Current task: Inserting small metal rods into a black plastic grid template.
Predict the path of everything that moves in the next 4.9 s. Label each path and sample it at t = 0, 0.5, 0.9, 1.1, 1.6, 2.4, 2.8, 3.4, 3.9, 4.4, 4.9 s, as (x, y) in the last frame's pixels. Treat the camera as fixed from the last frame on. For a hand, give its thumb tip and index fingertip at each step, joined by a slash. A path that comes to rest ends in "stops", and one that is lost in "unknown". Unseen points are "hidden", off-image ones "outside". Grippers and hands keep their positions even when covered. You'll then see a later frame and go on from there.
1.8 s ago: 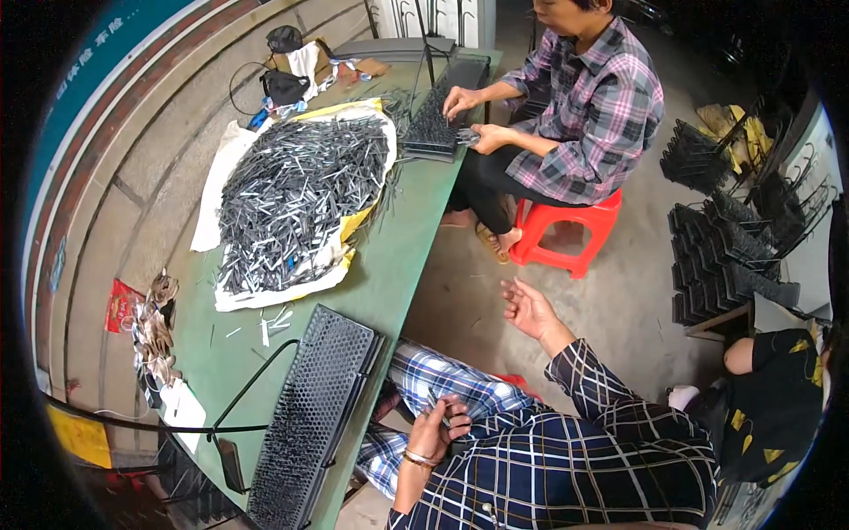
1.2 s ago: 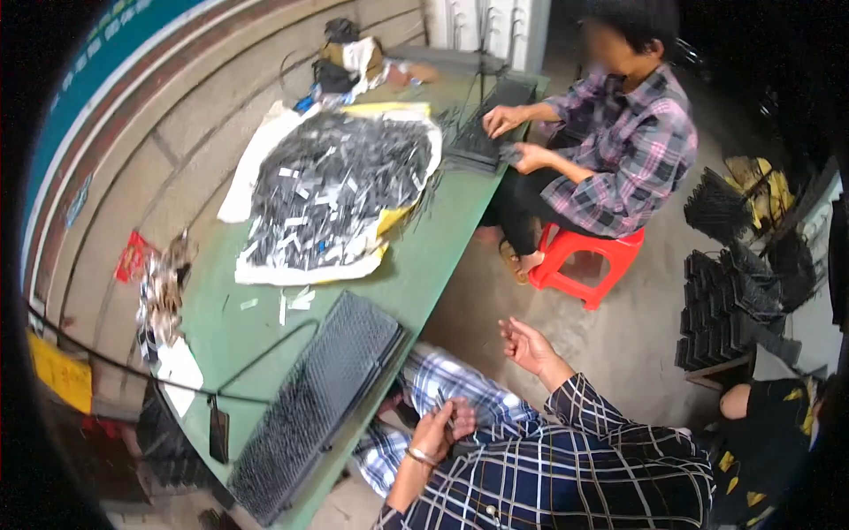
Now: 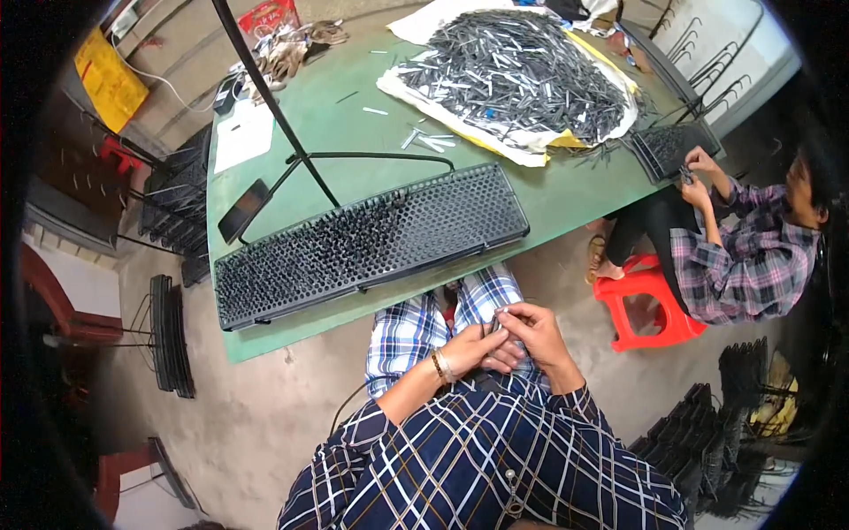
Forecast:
small bunch of metal rods: (496, 323) (474, 318) (465, 314) (452, 308) (444, 305) (422, 296) (424, 291) (438, 273) (447, 272) (452, 270) (460, 273)
left hand: (504, 328)/(516, 343) (483, 316)/(496, 325) (480, 310)/(494, 317) (467, 306)/(481, 310) (459, 307)/(472, 310) (439, 291)/(457, 298) (436, 288)/(455, 297) (441, 283)/(460, 289) (455, 277)/(471, 284) (461, 276)/(473, 284) (468, 279)/(479, 287)
right hand: (503, 318)/(498, 315) (502, 290)/(501, 278) (457, 254)/(456, 240) (414, 236)/(415, 224) (394, 241)/(393, 231) (422, 275)/(419, 274) (423, 275)/(419, 271) (437, 267)/(431, 259) (455, 254)/(448, 245) (581, 185)/(556, 175) (620, 201)/(582, 185)

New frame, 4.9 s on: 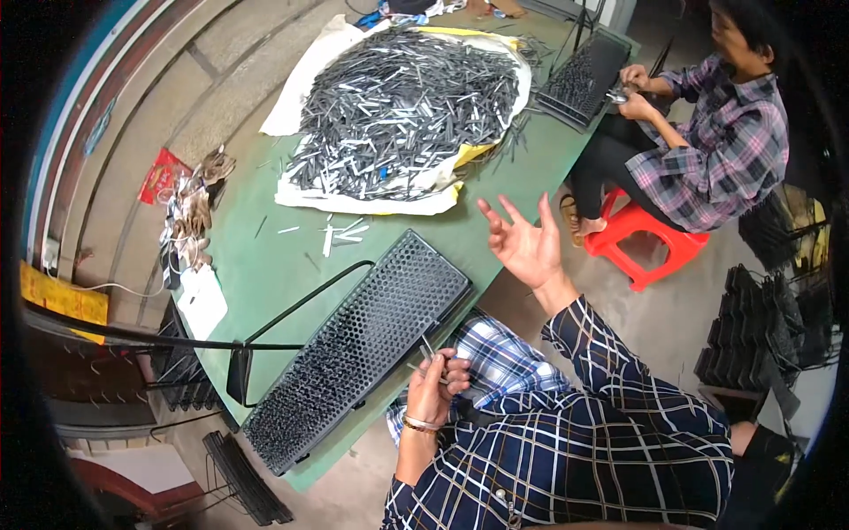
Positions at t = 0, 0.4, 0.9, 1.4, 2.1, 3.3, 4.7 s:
small bunch of metal rods: (428, 351) (436, 355) (441, 361) (443, 358) (452, 361) (454, 362) (449, 355)
left hand: (437, 355)/(453, 352) (446, 357)/(459, 356) (456, 362)/(464, 360) (457, 359)/(468, 358) (463, 354)/(482, 356) (464, 358)/(483, 360) (459, 360)/(474, 361)
right hand: (547, 195)/(501, 197) (537, 208)/(495, 208) (548, 222)/(509, 224) (628, 170)/(592, 159) (555, 233)/(526, 235) (549, 193)/(507, 199) (362, 426)/outside

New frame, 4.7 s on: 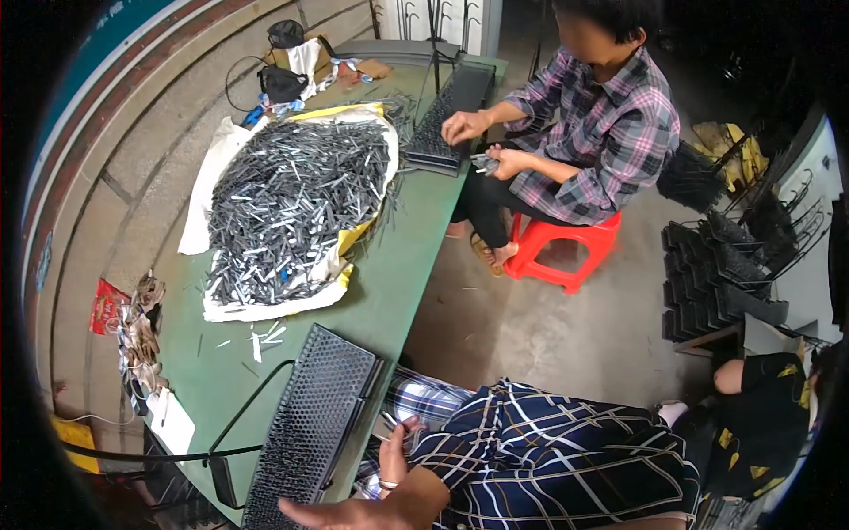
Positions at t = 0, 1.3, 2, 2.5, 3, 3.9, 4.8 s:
small bunch of metal rods: (389, 424) hidden (361, 435) (347, 452) (344, 450) (356, 434) (355, 432)
single small metal rod: hidden hidden hidden (347, 427) (346, 425) (345, 421) (283, 396)
left hand: (398, 426)/(415, 422) (389, 424)/(402, 417) (369, 427)/(388, 422) (345, 443)/(363, 434) (348, 442)/(362, 429) (356, 432)/(370, 421) (357, 436)/(365, 424)
right hand: (283, 497)/outside (350, 399)/(374, 445) (359, 417)/(353, 410) (348, 417)/(346, 413) (351, 425)/(342, 421) (348, 421)/(346, 416) (287, 399)/(284, 393)

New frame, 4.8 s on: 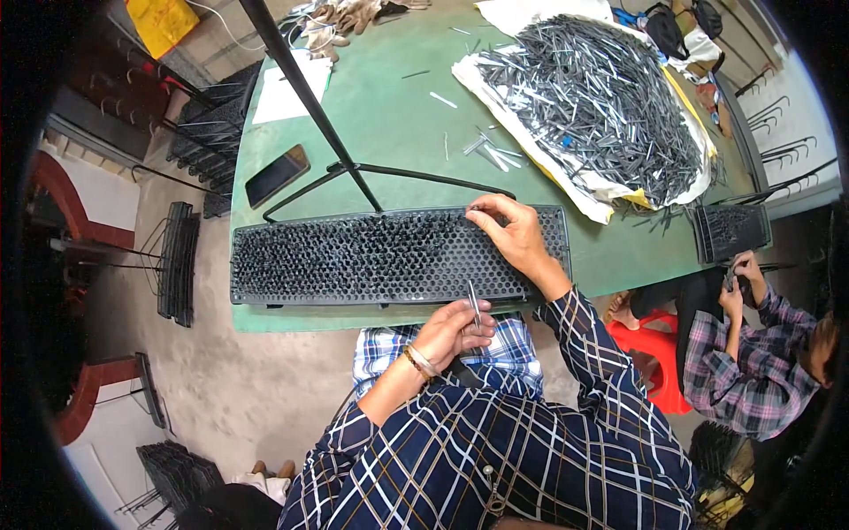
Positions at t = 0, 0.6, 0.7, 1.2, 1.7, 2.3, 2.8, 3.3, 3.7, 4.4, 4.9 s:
small bunch of metal rods: (474, 303) (472, 302) (472, 301) (472, 301) (473, 300) (470, 292) (460, 218) (446, 232) (459, 236) hidden hidden
right hand: (473, 216)/(474, 208) (471, 221)/(471, 209) (470, 222)/(470, 209) (467, 223)/(466, 209) (471, 220)/(472, 208) (469, 291)/(465, 282) (456, 229)/(460, 220) (447, 239)/(451, 228) (461, 238)/(463, 233) (588, 191)/(589, 186) (599, 223)/(601, 219)

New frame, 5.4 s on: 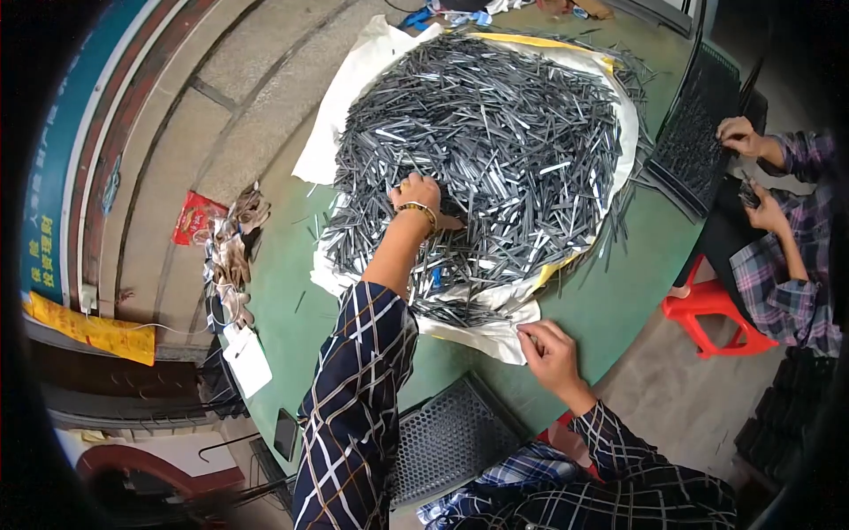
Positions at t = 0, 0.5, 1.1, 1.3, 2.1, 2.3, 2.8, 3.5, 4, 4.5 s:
large handful of metal rods: hidden hidden (444, 213) (443, 213) (420, 201) (430, 206) (464, 220) (472, 224) (461, 233) (457, 254)
left hand: (459, 228)/(425, 186) (448, 235)/(431, 196) (451, 231)/(442, 199) (450, 231)/(441, 203) (404, 169)/(407, 177) (413, 173)/(417, 182) (472, 203)/(469, 209) (497, 220)/(470, 195) (492, 236)/(457, 210) (431, 224)/(445, 215)
right hand: (524, 336)/(524, 330) (521, 335)/(521, 330) (523, 338)/(523, 332) (523, 338)/(523, 332) (522, 335)/(521, 329) (521, 336)/(520, 330) (532, 223)/(510, 209) (497, 216)/(471, 212) (477, 210)/(461, 210) (473, 222)/(454, 212)

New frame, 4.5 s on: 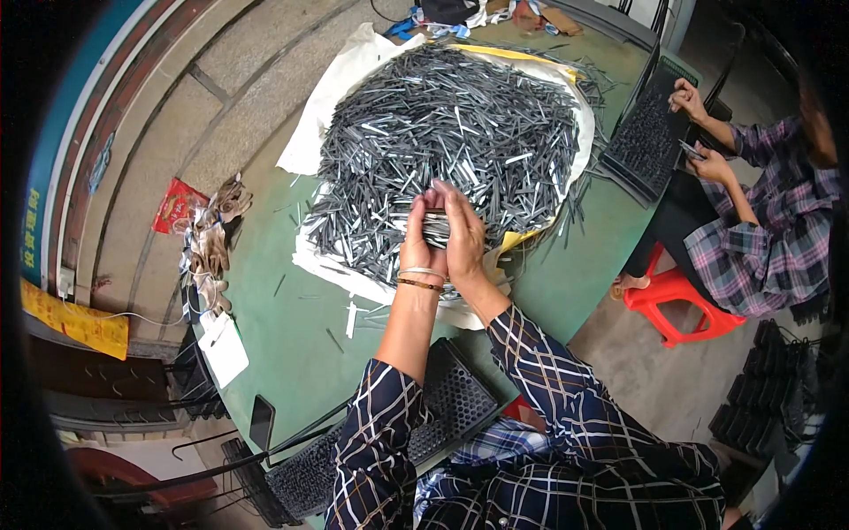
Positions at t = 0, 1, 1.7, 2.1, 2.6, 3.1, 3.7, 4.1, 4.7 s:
large handful of metal rods: (435, 227) (463, 299) (467, 401) (458, 419) (451, 430) (436, 449) (426, 456) (426, 457) (418, 454)
left hand: (413, 201)/(425, 195) (483, 289)/(489, 281) (486, 398)/(495, 386) (478, 417)/(485, 406) (470, 432)/(476, 424) (451, 447)/(459, 444) (441, 454)/(447, 451) (441, 455)/(447, 452) (431, 451)/(436, 447)
right hand: (451, 197)/(434, 190) (477, 262)/(467, 271) (487, 368)/(477, 360) (483, 391)/(474, 377) (472, 397)/(465, 382) (428, 395)/(421, 379) (372, 407)/(364, 401) (374, 409)/(366, 401) (403, 429)/(400, 423)

